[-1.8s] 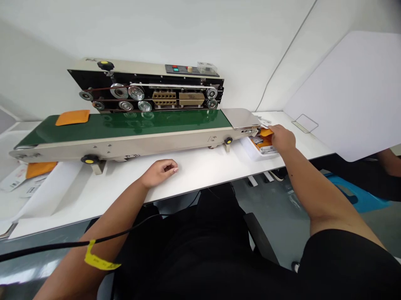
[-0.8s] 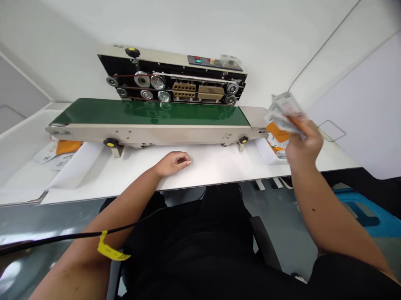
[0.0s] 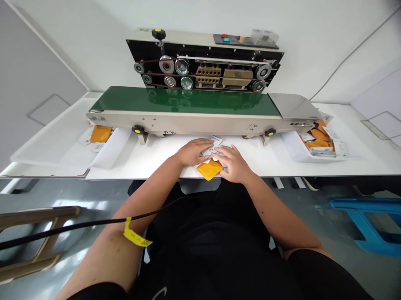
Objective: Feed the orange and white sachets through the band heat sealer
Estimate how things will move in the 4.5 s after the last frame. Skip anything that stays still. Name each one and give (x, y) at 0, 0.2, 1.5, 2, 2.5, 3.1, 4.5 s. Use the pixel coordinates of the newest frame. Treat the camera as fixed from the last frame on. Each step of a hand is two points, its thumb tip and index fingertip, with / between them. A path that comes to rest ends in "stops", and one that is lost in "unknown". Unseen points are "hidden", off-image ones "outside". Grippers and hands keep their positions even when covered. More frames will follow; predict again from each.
white sachet: hidden hidden (272, 88) (256, 84) stops
orange sachet: (209, 169) (206, 169) (204, 172) (210, 172) (206, 139) (214, 142) (126, 84)
left hand: (212, 160)/(216, 146) (210, 154)/(212, 147) (209, 172)/(216, 152) (210, 180)/(219, 166) (204, 140)/(204, 139) (204, 144)/(210, 143) (205, 181)/(214, 164)
right hand: (221, 169)/(210, 155) (216, 171)/(210, 155) (272, 99)/(270, 100) (276, 87)/(276, 85) (219, 153)/(221, 139) (221, 144)/(219, 145) (218, 162)/(211, 151)

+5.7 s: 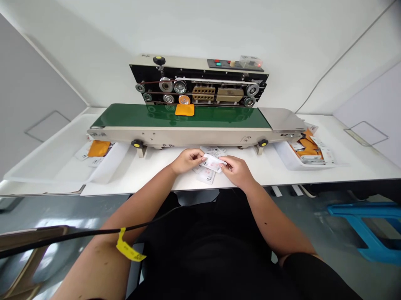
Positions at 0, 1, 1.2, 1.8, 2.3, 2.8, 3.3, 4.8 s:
white sachet: (213, 163) (237, 100) (237, 100) (237, 100) (237, 100) (237, 100) (237, 100) hidden
white sachet: (206, 175) (206, 175) (206, 175) (205, 158) (269, 107) (247, 102) stops
white sachet: hidden hidden hidden (205, 175) (205, 177) (203, 177) (203, 164) (269, 102)
left hand: (207, 159)/(203, 161) (194, 175)/(202, 162) (195, 164)/(201, 159) (200, 155)/(199, 154) (205, 190)/(216, 172) (206, 187)/(215, 176) (202, 154)/(204, 157) (207, 165)/(209, 153)
right hand: (220, 165)/(216, 160) (255, 118)/(255, 111) (215, 163)/(211, 150) (208, 169)/(206, 163) (270, 111)/(268, 111) unknown

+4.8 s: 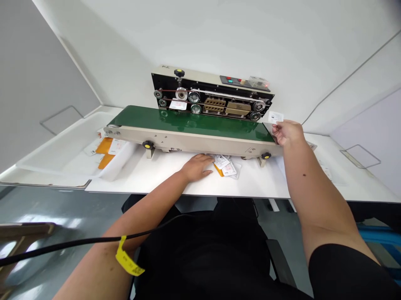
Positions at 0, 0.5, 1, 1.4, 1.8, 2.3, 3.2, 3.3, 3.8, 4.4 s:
white sachet: (276, 118) (252, 115) (142, 106) (142, 106) (142, 106) (142, 106) (142, 106) (142, 106) (142, 106) hidden
white sachet: hidden hidden (218, 167) (209, 156) (215, 164) (216, 165) (219, 168) (225, 162) (261, 115) (241, 113)
left hand: (212, 171)/(214, 160) (213, 170)/(214, 157) (209, 165)/(212, 165) (204, 151)/(203, 152) (211, 161)/(208, 160) (211, 163)/(208, 162) (213, 165)/(211, 160) (212, 166)/(211, 160) (213, 174)/(218, 161) (214, 173)/(218, 160)
right hand: (274, 124)/(279, 121) (256, 118)/(259, 116) (224, 171)/(220, 164) (219, 173)/(214, 167) (216, 166)/(216, 164) (218, 166)/(217, 166) (226, 169)/(225, 168) (235, 160)/(235, 158) (266, 118)/(267, 115) (217, 177)/(215, 160)

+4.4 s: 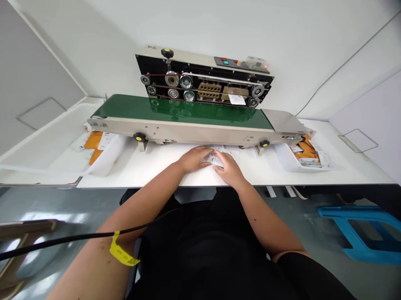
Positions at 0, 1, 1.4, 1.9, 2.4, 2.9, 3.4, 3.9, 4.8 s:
white sachet: (214, 158) (281, 99) (253, 103) (234, 102) (234, 102) (234, 102) (234, 102) (234, 102) hidden
white sachet: hidden (225, 159) (225, 159) (225, 159) (222, 155) (215, 158) (282, 101) (246, 101) (209, 99)
white sachet: hidden hidden hidden hidden hidden hidden (227, 156) (227, 156) (219, 162)
left hand: (210, 165)/(214, 151) (208, 156)/(207, 151) (208, 157)/(208, 153) (211, 163)/(214, 152) (208, 155)/(210, 156) (208, 155)/(207, 155) (207, 156)/(206, 151) (207, 156)/(206, 152) (208, 159)/(208, 160)
right hand: (213, 168)/(212, 151) (282, 105)/(280, 109) (256, 109)/(263, 106) (232, 150)/(229, 142) (216, 163)/(214, 153) (220, 154)/(217, 156) (284, 112)/(288, 107) (250, 106)/(254, 102) (223, 165)/(215, 157)

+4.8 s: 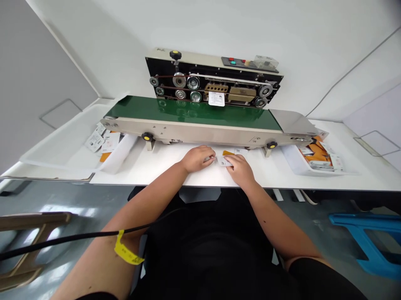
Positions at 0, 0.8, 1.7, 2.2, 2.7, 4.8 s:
white sachet: (224, 162) (222, 159) (234, 130) (247, 97) stops
orange sachet: (229, 154) (229, 154) (229, 154) (229, 154) (219, 164) (278, 101)
left hand: (214, 159)/(214, 159) (214, 158)/(217, 152) (213, 163)/(218, 154) (213, 162)/(217, 154) (213, 159)/(216, 154) (213, 157)/(211, 157)
right hand: (229, 165)/(221, 157) (224, 157)/(221, 151) unknown

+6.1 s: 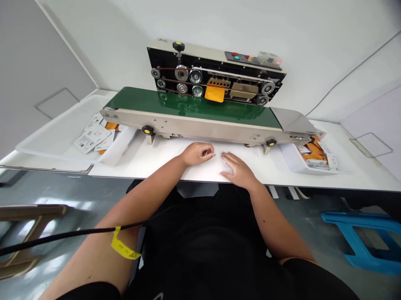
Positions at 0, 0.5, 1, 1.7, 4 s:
white sachet: (227, 166) (222, 156) (219, 158) (274, 99) (169, 85)
left hand: (214, 155)/(212, 155) (217, 158)/(220, 150) (216, 153)/(212, 151) (214, 152)/(213, 149) (214, 151)/(210, 154)
right hand: (220, 172)/(220, 155) (224, 154)/(227, 152) (222, 158)/(222, 155) (278, 110)/(282, 102) unknown

